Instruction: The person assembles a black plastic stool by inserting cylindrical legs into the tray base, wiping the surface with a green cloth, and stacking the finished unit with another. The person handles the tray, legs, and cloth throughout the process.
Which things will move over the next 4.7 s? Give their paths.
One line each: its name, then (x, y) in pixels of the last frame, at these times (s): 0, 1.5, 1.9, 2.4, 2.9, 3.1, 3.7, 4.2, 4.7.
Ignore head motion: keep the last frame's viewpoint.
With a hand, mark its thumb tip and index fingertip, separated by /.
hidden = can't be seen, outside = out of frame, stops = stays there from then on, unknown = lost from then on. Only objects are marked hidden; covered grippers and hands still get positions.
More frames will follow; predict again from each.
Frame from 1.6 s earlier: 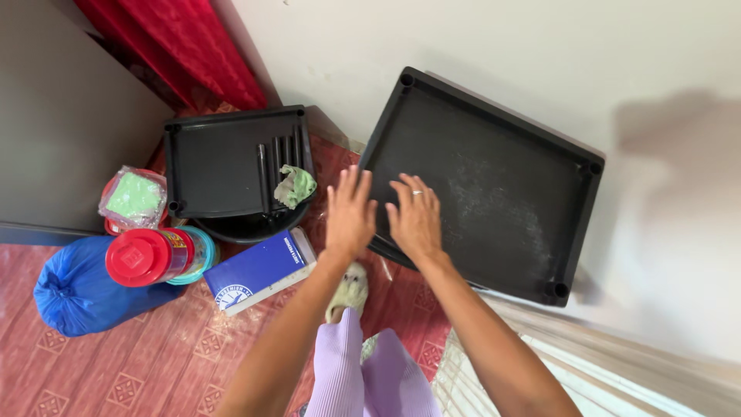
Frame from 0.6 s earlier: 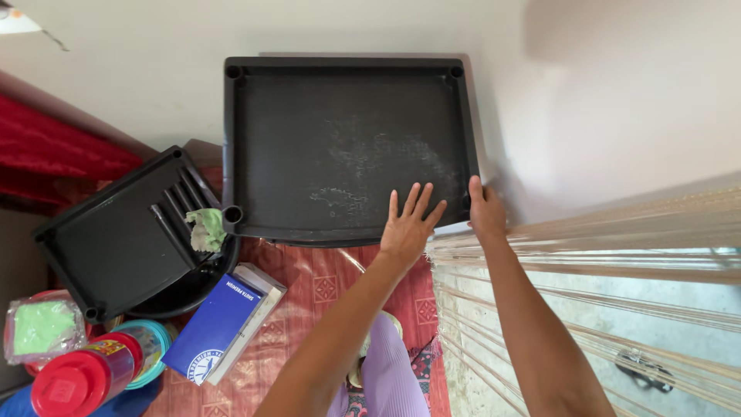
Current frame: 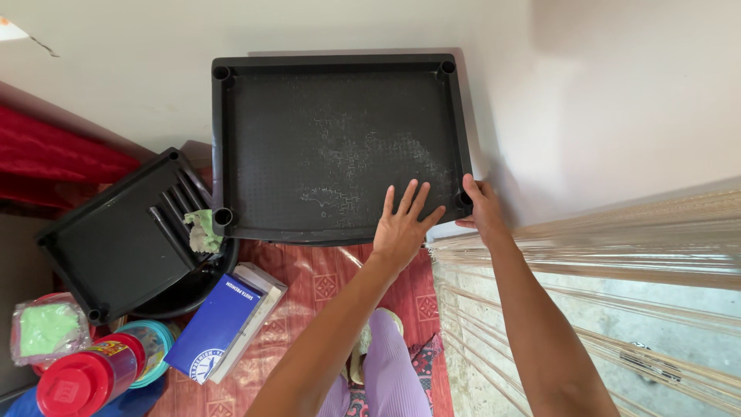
left hand: (420, 233)/(444, 206) (423, 226)/(437, 201) (428, 223)/(438, 201) (424, 226)/(435, 205) (392, 220)/(391, 196) (330, 204)/(323, 179) (248, 189)/(208, 172) (247, 185)/(210, 168) (245, 178)/(210, 162)
right hand: (469, 176)/(467, 183) (469, 188)/(454, 194) (472, 184)/(458, 192) (471, 179)/(462, 196) (444, 177)/(476, 160) (437, 178)/(471, 156) (440, 171)/(469, 169) (436, 166)/(465, 166) (436, 162)/(464, 163)

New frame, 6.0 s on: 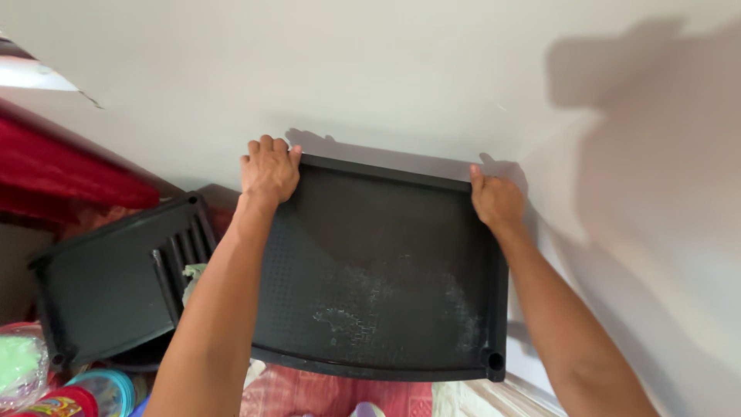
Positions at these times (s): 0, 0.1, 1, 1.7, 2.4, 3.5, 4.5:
black plastic rack top tray: (380, 269) (380, 266) (387, 265) (387, 253) (371, 245) (370, 244) (363, 241)
left hand: (297, 148)/(282, 149) (299, 147)/(284, 149) (305, 150)/(288, 140) (292, 150)/(286, 157) (286, 154)/(285, 162) (276, 149)/(280, 159) (262, 201)/(269, 220)
right hand: (475, 168)/(480, 188) (476, 167)/(483, 188) (475, 159)/(479, 156) (255, 131)/(268, 145) (268, 136)/(267, 152) (256, 131)/(266, 146) (263, 148)/(276, 162)

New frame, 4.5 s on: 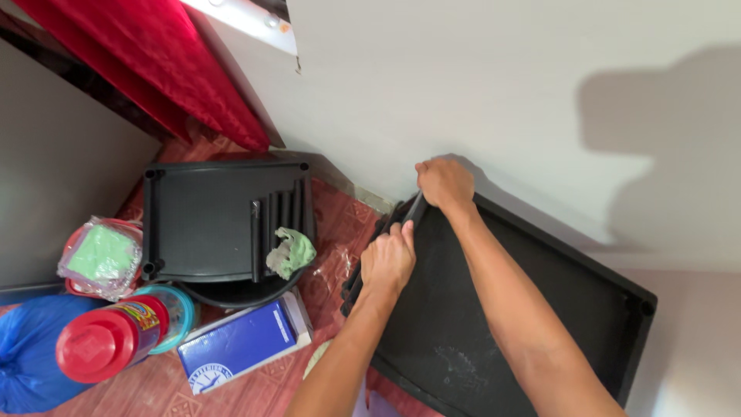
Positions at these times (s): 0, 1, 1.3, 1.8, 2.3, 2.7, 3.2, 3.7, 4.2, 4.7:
left hand: (409, 223)/(399, 238) (395, 268)/(379, 246) (387, 275)/(369, 272) (384, 275)/(366, 273) (389, 283)/(368, 287) (390, 276)/(367, 279) (384, 277)/(363, 281) (353, 279)/(364, 280) (293, 303)/(306, 295) (302, 273)/(305, 264)
right hand: (421, 166)/(423, 183) (535, 317)/(572, 306) (596, 373)/(637, 372) (595, 383)/(640, 380) (613, 388)/(647, 373) (585, 361)/(635, 357) (479, 319)/(510, 300) (433, 349)/(456, 328) (289, 351)/(287, 341) (305, 275)/(302, 269)

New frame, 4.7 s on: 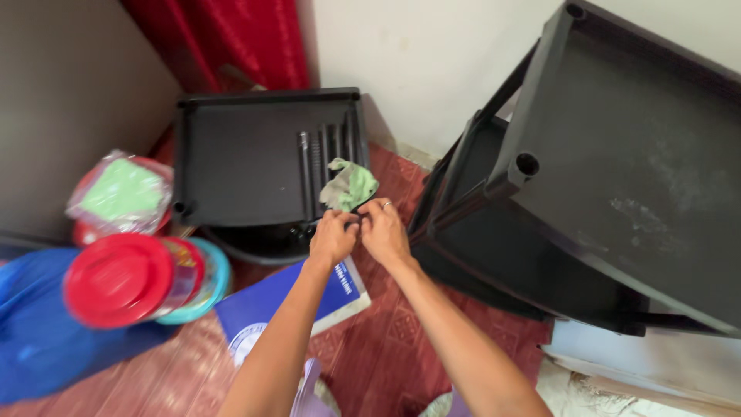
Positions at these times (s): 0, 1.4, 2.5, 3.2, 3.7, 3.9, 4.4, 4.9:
green cleaning cloth: (348, 185) (482, 198) (514, 150) (522, 112) (609, 157) (664, 185) (738, 227) (733, 295)
left hand: (355, 228)/(355, 220) (442, 151)/(440, 141) (478, 187)/(464, 194) (491, 179)/(463, 157) (489, 182)/(479, 137) (494, 182)/(487, 137) (510, 181)/(521, 133) (535, 210)/(526, 150)
right hand: (366, 219)/(363, 211) (532, 199)/(530, 148) (500, 187)/(523, 140) (524, 121)/(545, 79) (601, 160)/(640, 133) (654, 186)/(696, 165) (721, 227)/outside (708, 296)/outside

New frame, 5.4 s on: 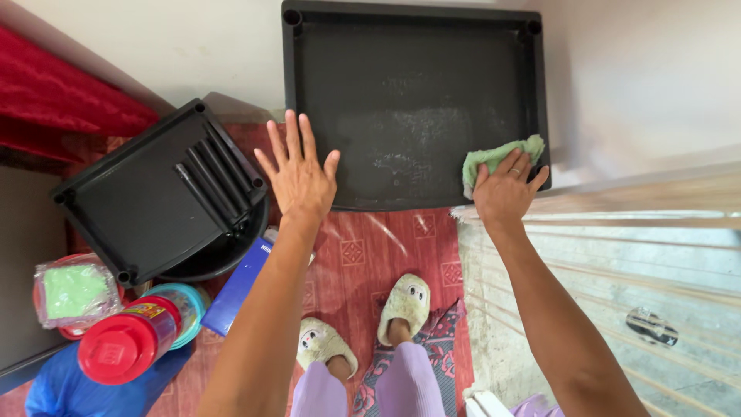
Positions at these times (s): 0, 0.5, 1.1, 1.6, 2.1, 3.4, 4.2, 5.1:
green cleaning cloth: (500, 160) (430, 173) (370, 137) (469, 123) (342, 116) (305, 14) (466, 31) (533, 99)
left hand: (338, 152)/(302, 116) (328, 145)/(294, 113) (331, 145)/(295, 115) (337, 146)/(298, 114) (311, 147)/(282, 124) (309, 79)/(284, 50) (449, 84)/(444, 32) (514, 152)/(520, 120)
right hand: (484, 166)/(520, 149) (408, 184)/(435, 169) (350, 169)/(360, 137) (435, 128)/(474, 107) (327, 126)/(334, 99) (310, 20)/outside (475, 38)/outside (556, 129)/(553, 95)

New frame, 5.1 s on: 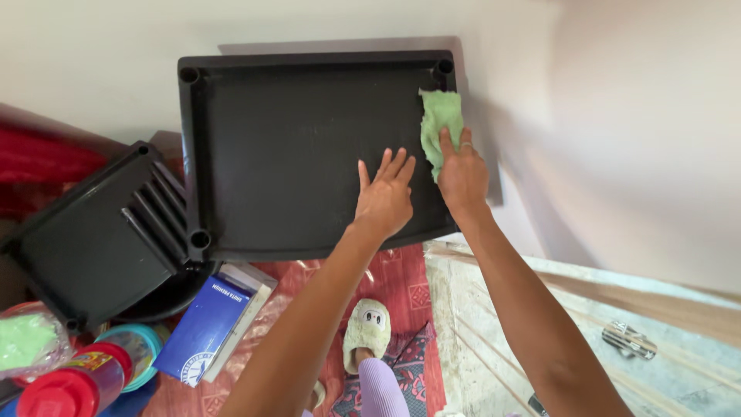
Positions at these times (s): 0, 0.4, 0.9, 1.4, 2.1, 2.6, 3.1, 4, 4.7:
green cleaning cloth: (441, 129) (436, 167) (398, 203) (287, 215) (214, 261) (218, 239) stops
left hand: (405, 192)/(409, 159) (370, 252)/(372, 218) (290, 288)/(287, 248) (207, 291)/(200, 261) (194, 207)/(187, 216) (193, 207)/(194, 215) (199, 217)/(196, 219) (179, 217)/(167, 219) (149, 134)/(163, 146)
right hand: (453, 163)/(445, 130) (451, 201)/(440, 176) (389, 239)/(385, 213) (277, 260)/(274, 228) (183, 204)/(179, 188) (115, 196)/(131, 191) (132, 220)/(150, 222) (137, 205)/(135, 189) (149, 101)/(140, 76)

